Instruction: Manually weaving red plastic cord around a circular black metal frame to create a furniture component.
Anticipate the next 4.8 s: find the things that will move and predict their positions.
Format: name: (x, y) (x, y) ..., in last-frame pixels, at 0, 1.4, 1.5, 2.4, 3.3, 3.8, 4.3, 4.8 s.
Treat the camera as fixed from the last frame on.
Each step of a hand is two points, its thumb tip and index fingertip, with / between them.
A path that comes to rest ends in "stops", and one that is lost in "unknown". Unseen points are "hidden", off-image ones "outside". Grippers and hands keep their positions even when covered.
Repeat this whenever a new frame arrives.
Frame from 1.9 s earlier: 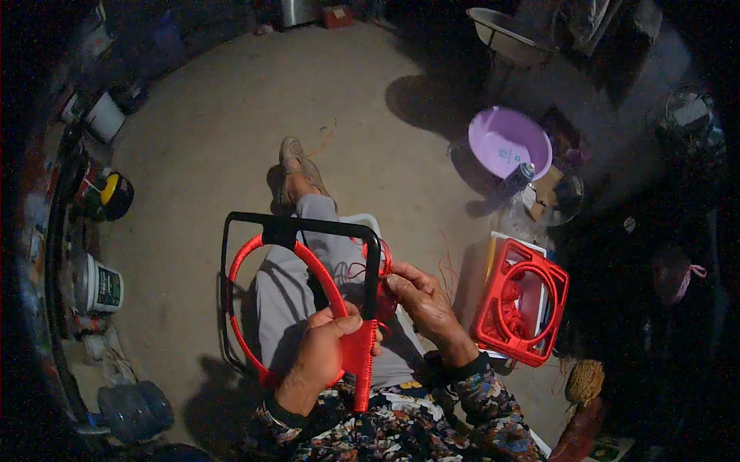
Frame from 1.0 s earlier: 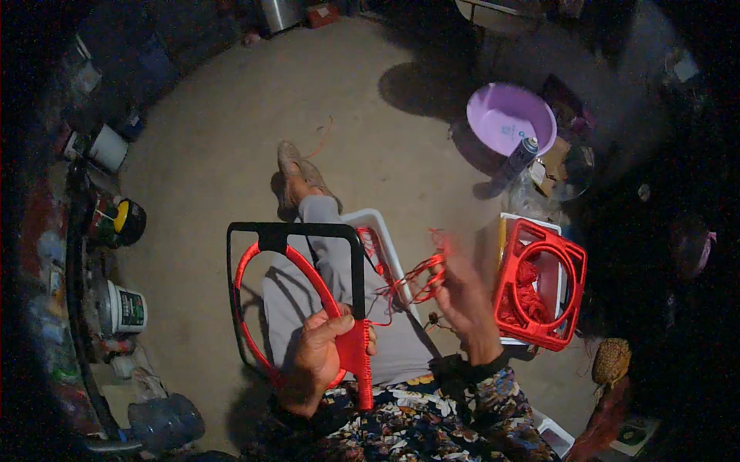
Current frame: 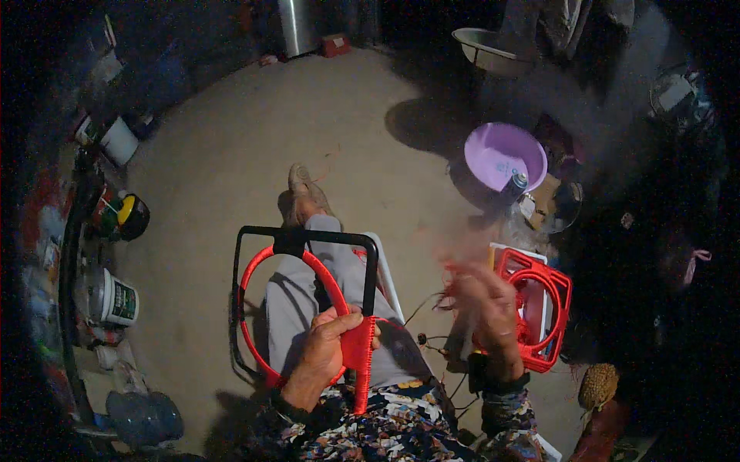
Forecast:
bundle of red plastic cord: (457, 283) (346, 296) (348, 296) (351, 300) (347, 303) (425, 305) (450, 322) (436, 325)
right hand: (463, 278)/(456, 266) (376, 307)/(372, 300) (380, 308)/(374, 300) (426, 346)/(427, 343) (352, 307)/(349, 291) (412, 317)/(414, 294) (453, 318)/(457, 286) (439, 310)/(432, 299)

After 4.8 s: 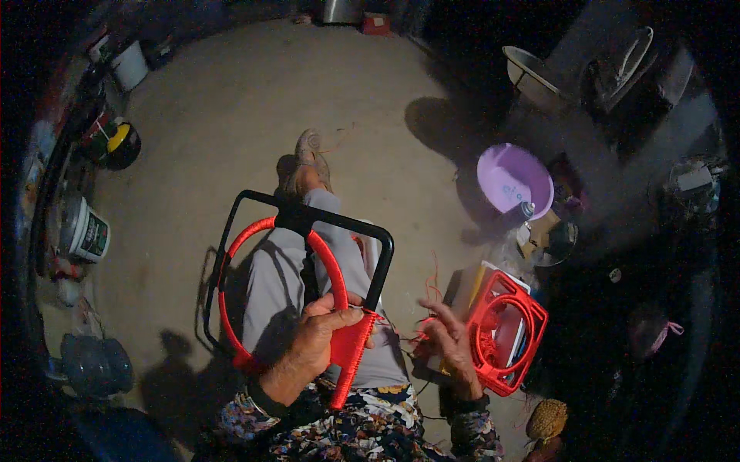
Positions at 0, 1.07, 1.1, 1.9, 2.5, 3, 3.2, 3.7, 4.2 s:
black metal frame with red-wrapped ring: (295, 293) (298, 287) (298, 287) (281, 297) (260, 309) (257, 307) (258, 308) (262, 305) (262, 303)
bundle of red plastic cord: (428, 335) (420, 340) (421, 341) (373, 292) (363, 294) (333, 300) (337, 305) (453, 277) (561, 284)
left hand: (360, 312)/(359, 300) (363, 310)/(365, 313) (364, 310)/(365, 313) (346, 301)/(348, 302) (320, 299)/(320, 299) stops
right hand: (435, 321)/(428, 307) (427, 330)/(429, 345) (424, 330)/(427, 344) (386, 293)/(387, 274) (372, 319)/(364, 294) (375, 330)/(360, 312) (393, 328)/(392, 309) (463, 281)/(455, 285) (559, 277)/(553, 276)

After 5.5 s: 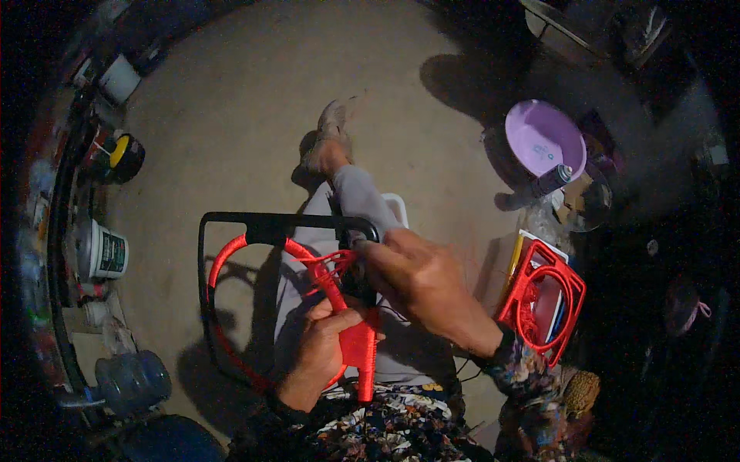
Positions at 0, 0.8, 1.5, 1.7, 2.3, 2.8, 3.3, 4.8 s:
black metal frame with red-wrapped ring: (289, 303) (311, 301) (306, 299) (301, 301) (294, 304) (295, 302) (306, 297) (298, 307)
bundle of red plastic cord: (331, 270) (361, 268) (378, 263) (384, 275) (502, 327) (439, 306) (417, 328) (468, 312)
left hand: (361, 313)/(362, 300) (361, 305)/(368, 288) (368, 309)/(371, 299) (360, 302)/(363, 290) (352, 298)/(352, 285) (358, 302)/(360, 291) (367, 301)/(367, 294) (374, 319)/(374, 319)
right hand: (381, 269)/(378, 249) (365, 275)/(373, 260) (386, 308)/(376, 311) (421, 299)/(426, 298) (509, 305)/(505, 311) (421, 297)/(418, 275) (408, 337)/(412, 352) (472, 300)/(462, 301)

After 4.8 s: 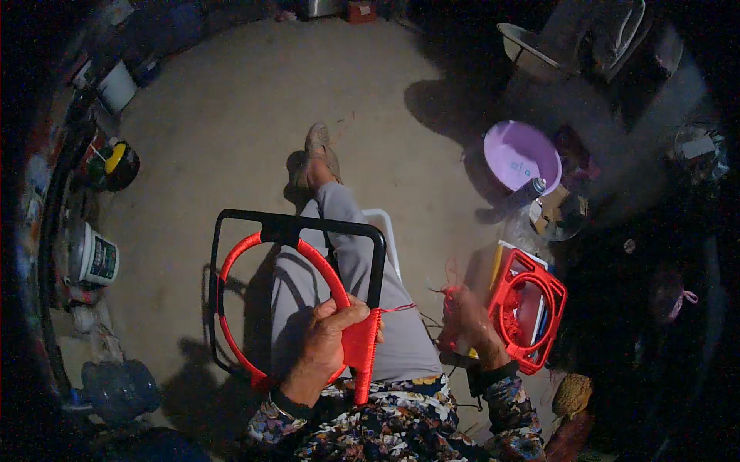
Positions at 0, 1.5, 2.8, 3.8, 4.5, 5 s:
black metal frame with red-wrapped ring: (294, 301) (294, 303) (289, 305) (292, 306) (303, 300) (307, 296)
bundle of red plastic cord: (450, 312) (349, 293) (347, 288) (489, 330) (408, 333) (411, 331)
left hand: (364, 310)/(363, 312) (360, 310)/(364, 301) (350, 307)/(356, 291) (356, 302)/(351, 295) (365, 302)/(365, 294) (369, 302)/(371, 306)
right hand: (453, 301)/(444, 302) (365, 290)/(356, 301) (355, 301)/(362, 281) (488, 304)/(485, 299) (405, 311)/(402, 320) (414, 310)/(411, 320)

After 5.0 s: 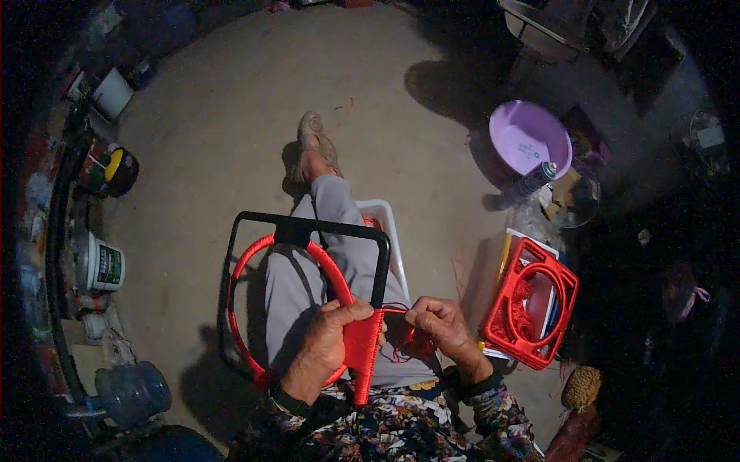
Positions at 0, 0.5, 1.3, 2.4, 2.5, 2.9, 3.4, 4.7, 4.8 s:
black metal frame with red-wrapped ring: (302, 303) (293, 306) (282, 314) (292, 310) (295, 309) (294, 309) (292, 308) (289, 311) (287, 312)
bundle of red plastic cord: (410, 336) (438, 316) (417, 279) (344, 299) (346, 298) (347, 301) (348, 299) (342, 300) (341, 301)
left hand: (366, 308)/(369, 311) (361, 311)/(364, 315) (353, 331)/(358, 327) (357, 314)/(356, 304) (359, 314)/(359, 305) (360, 315)/(361, 307) (360, 315)/(360, 306) (356, 318)/(356, 310) (353, 319)/(354, 310)
right hand: (414, 314)/(411, 324) (463, 288)/(451, 301) (435, 278)/(421, 267) (388, 327)/(381, 319) (388, 328)/(383, 325) (404, 334)/(396, 333) (451, 286)/(450, 285) (409, 306)/(409, 298) (414, 318)/(411, 311)

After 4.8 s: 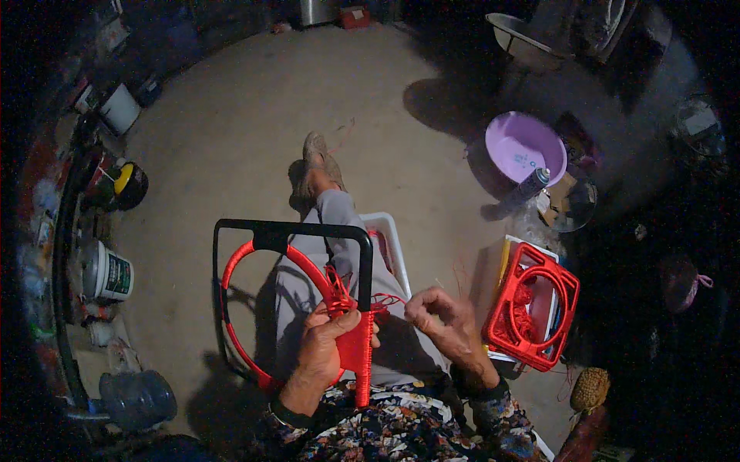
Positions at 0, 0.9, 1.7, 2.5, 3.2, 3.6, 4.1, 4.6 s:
black metal frame with red-wrapped ring: (293, 307) (297, 307) (289, 307) (294, 307) (291, 307) (303, 306) (308, 304) (312, 297)
bundle of red plastic cord: (343, 297) (349, 301) (338, 299) (349, 296) (389, 257) (404, 236) (388, 240) (367, 274)
left hand: (355, 313)/(356, 306) (358, 323)/(361, 300) (352, 314)/(349, 305) (356, 314)/(356, 303) (349, 320)/(353, 289) (357, 312)/(359, 293) (355, 303)/(357, 287) (359, 306)/(365, 306)
right hand: (413, 312)/(410, 306) (367, 313)/(366, 295) (436, 282)/(437, 279) (388, 293)/(375, 298) (366, 279)/(365, 270) (348, 274)/(349, 273) (376, 290)/(367, 281) (421, 284)/(417, 279)

